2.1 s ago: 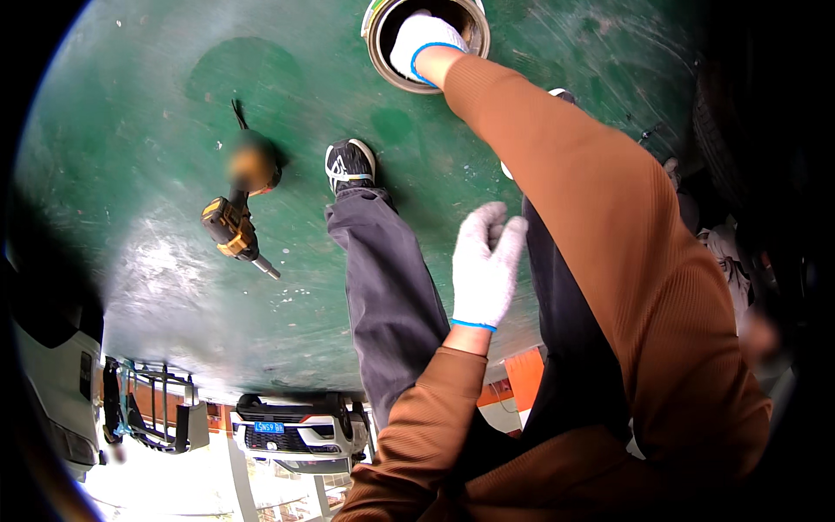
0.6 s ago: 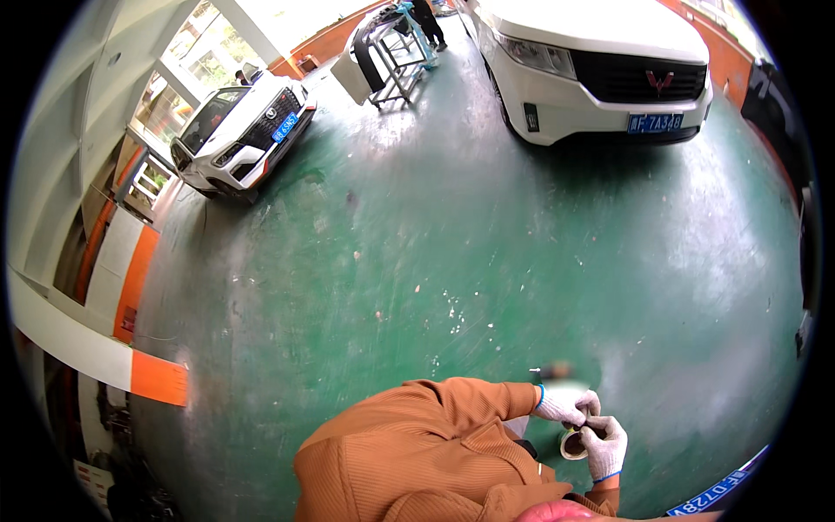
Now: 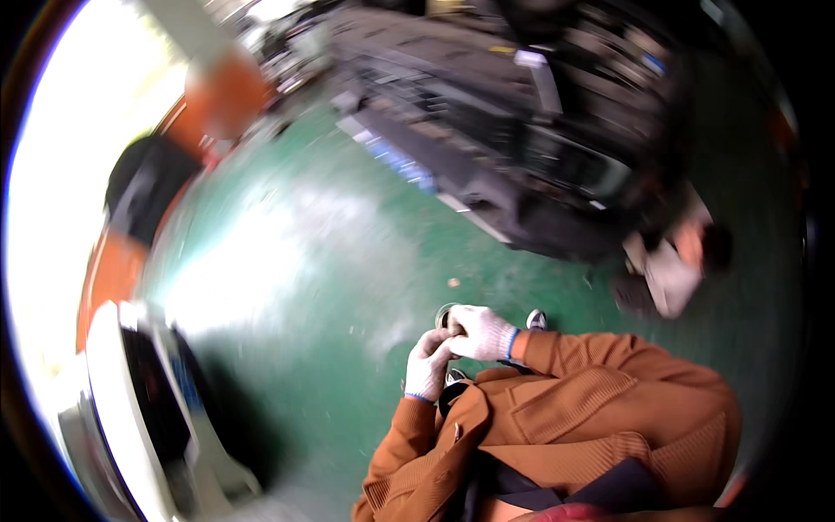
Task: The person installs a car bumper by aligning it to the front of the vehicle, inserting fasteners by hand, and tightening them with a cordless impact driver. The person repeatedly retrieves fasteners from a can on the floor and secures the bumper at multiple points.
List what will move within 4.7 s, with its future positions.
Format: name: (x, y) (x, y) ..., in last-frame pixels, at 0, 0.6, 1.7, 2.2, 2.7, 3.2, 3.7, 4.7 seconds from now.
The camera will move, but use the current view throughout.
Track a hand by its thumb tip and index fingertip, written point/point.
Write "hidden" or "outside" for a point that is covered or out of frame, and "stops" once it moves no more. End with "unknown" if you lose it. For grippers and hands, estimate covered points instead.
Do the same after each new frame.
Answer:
small dark fastener: (497, 322) (590, 222) hidden hidden hidden hidden hidden hidden
left hand: (452, 341)/(453, 335) (584, 225)/(585, 224) (663, 129)/(663, 120) (675, 119)/(673, 110) (676, 119)/(674, 112) (674, 119)/(673, 114) (674, 130)/(669, 125) (652, 106)/(650, 93)
right hand: (451, 341)/(459, 329) (592, 225)/(593, 228) (662, 194)/(664, 194) (649, 149)/(645, 143) (640, 150)/(638, 150) (636, 152)/(632, 151) (634, 147)/(640, 168) (653, 189)/(647, 187)

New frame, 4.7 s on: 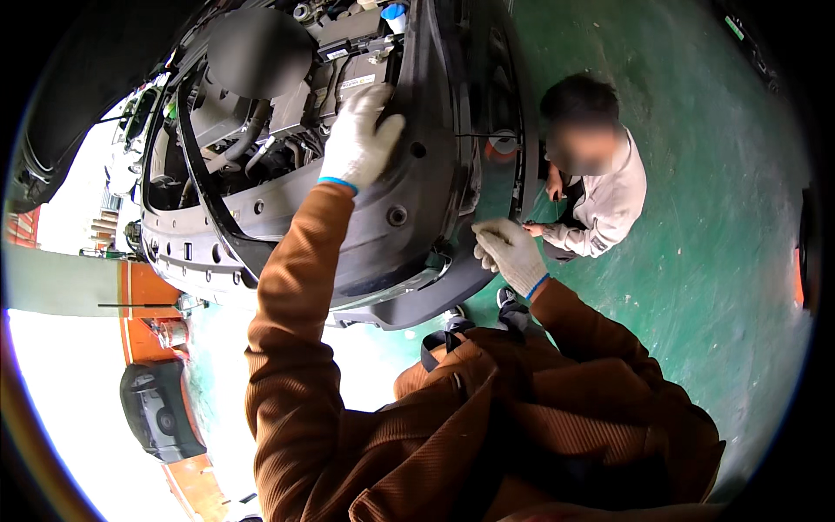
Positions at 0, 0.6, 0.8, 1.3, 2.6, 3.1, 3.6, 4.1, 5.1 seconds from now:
left hand: (402, 124)/(390, 100) (360, 165)/(333, 140) (368, 180)/(332, 161) (439, 344)/(420, 331) (476, 373)/(483, 366) (470, 375)/(476, 369) (474, 374)/(480, 368) (474, 374)/(481, 368) (467, 376)/(473, 369)
right hand: (478, 232)/(471, 229) (340, 152)/(347, 150) (341, 126)/(343, 133) (444, 179)/(434, 183) (451, 360)/(452, 358) (436, 370)/(436, 367) (441, 358)/(443, 349) (440, 358)/(444, 351) (435, 357)/(437, 355)

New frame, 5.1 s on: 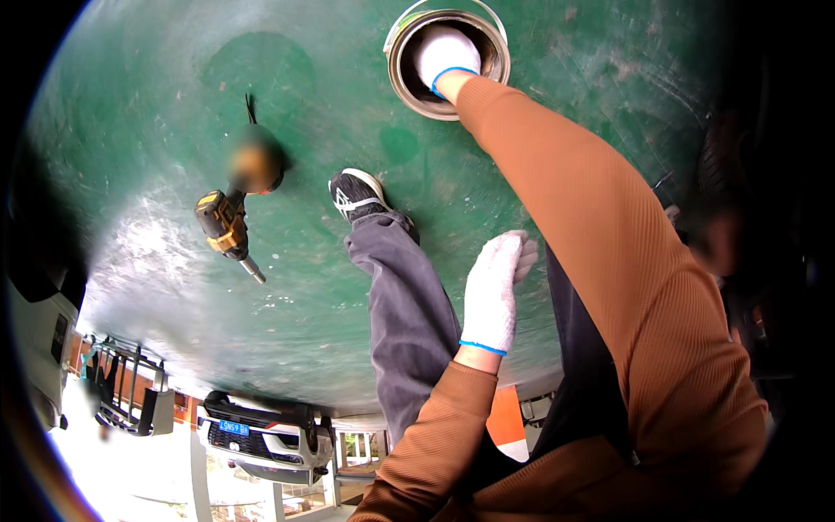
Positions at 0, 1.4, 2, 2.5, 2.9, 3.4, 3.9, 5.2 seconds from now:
open metal can with wire handle: (449, 64) (449, 64) (449, 64) (399, 59) (395, 66) stops
left hand: (514, 241)/(525, 234) (473, 225)/(487, 215) (480, 221)/(475, 214) (486, 221)/(484, 215) (486, 223)/(485, 217) (484, 224)/(483, 221) (480, 223)/(480, 223) (417, 209)/(428, 195)
right hand: (426, 39)/(427, 41) (446, 100)/(448, 94) (495, 179)/(488, 169) (438, 60)/(457, 50) (435, 69)/(456, 42) (445, 69)/(464, 45) (441, 69)/(444, 53) (463, 145)/(454, 136)

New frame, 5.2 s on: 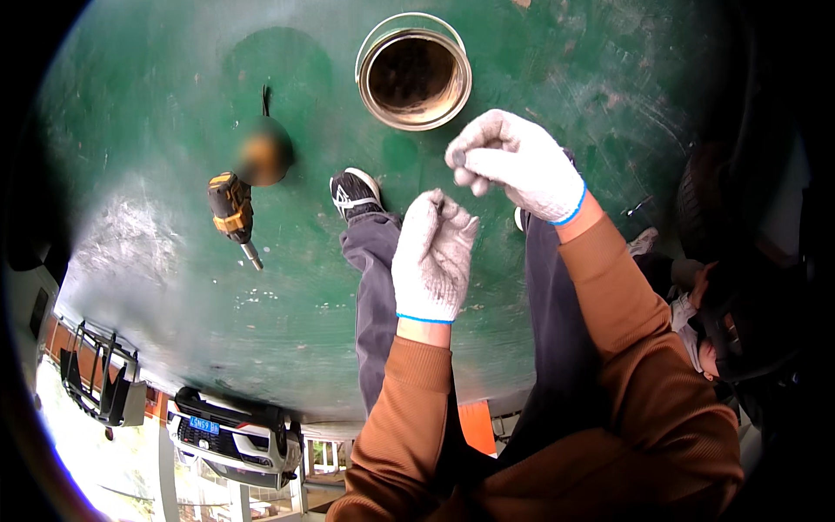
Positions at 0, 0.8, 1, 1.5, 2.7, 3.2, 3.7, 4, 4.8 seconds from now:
round black plastic fastener clip: (459, 158) (481, 210) (481, 212) (477, 211) (467, 205) (470, 208) (461, 218) (441, 218) (442, 210)
left hand: (424, 208)/(434, 196) (468, 218)/(475, 201) (469, 220)/(476, 205) (463, 220)/(470, 205) (454, 215)/(459, 197) (456, 216)/(461, 201) (448, 226)/(453, 211) (427, 228)/(433, 213) (430, 220)/(434, 202)
right hand: (471, 155)/(463, 146) (512, 194)/(502, 177) (511, 192)/(502, 173) (508, 186)/(498, 170) (503, 177)/(493, 157) (490, 172)/(481, 158) (412, 57)/(418, 55) (413, 56)/(420, 50) (440, 125)/(426, 103)

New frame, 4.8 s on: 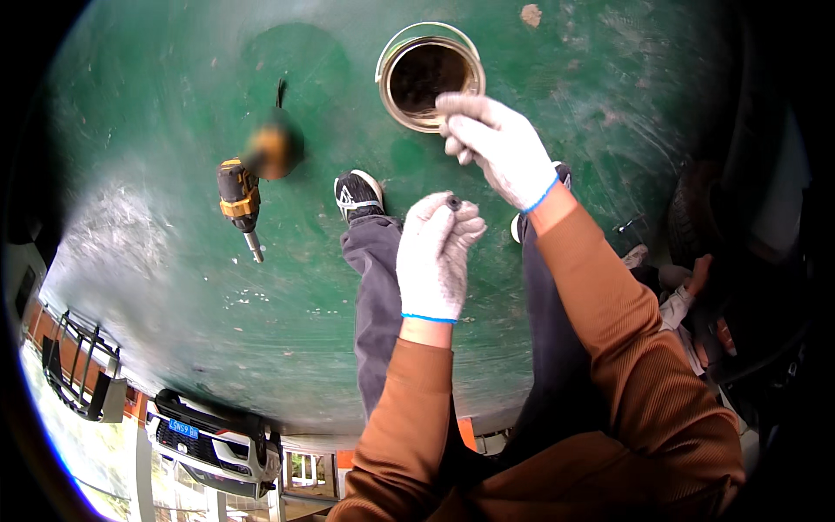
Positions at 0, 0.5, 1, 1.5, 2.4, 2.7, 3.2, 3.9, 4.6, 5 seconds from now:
round black plastic fastener clip: (453, 204) (596, 313) hidden hidden hidden hidden hidden hidden hidden hidden
left hand: (442, 212)/(445, 196) (568, 308)/(579, 277) unknown
right hand: (456, 122)/(443, 102) (631, 308)/(627, 275) unknown

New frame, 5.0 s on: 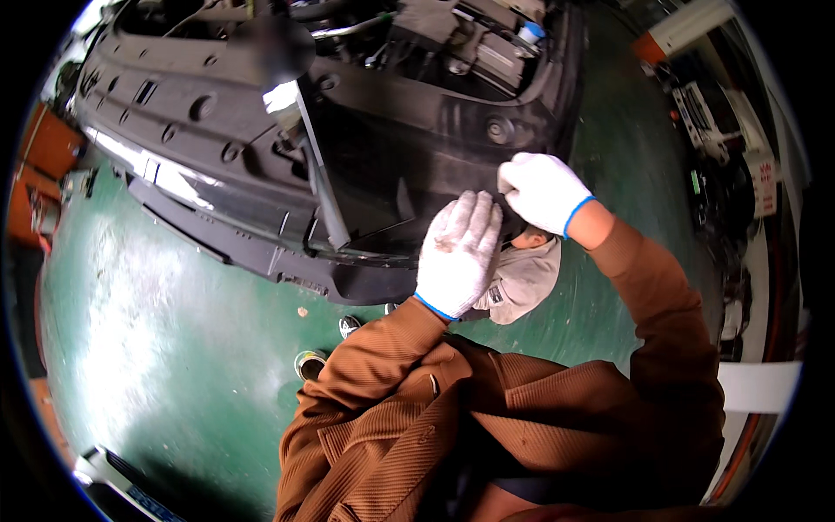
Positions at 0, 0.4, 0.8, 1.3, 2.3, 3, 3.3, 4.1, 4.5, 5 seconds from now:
left hand: (490, 243)/(496, 207) (444, 259)/(448, 224) (343, 259)/(328, 227) (339, 258)/(328, 231) (391, 449)/(392, 452) (389, 395)/(392, 394) (381, 385)/(386, 384) (362, 383)/(370, 380) stops
right hand: (511, 189)/(513, 188) (509, 210)/(509, 206) (504, 198)/(502, 195) (525, 177)/(517, 168) (520, 190)/(511, 177) (388, 393)/(388, 391) (367, 379)/(367, 377) (321, 370)/(323, 369) (323, 364)/(322, 363) (356, 377)/(358, 376)

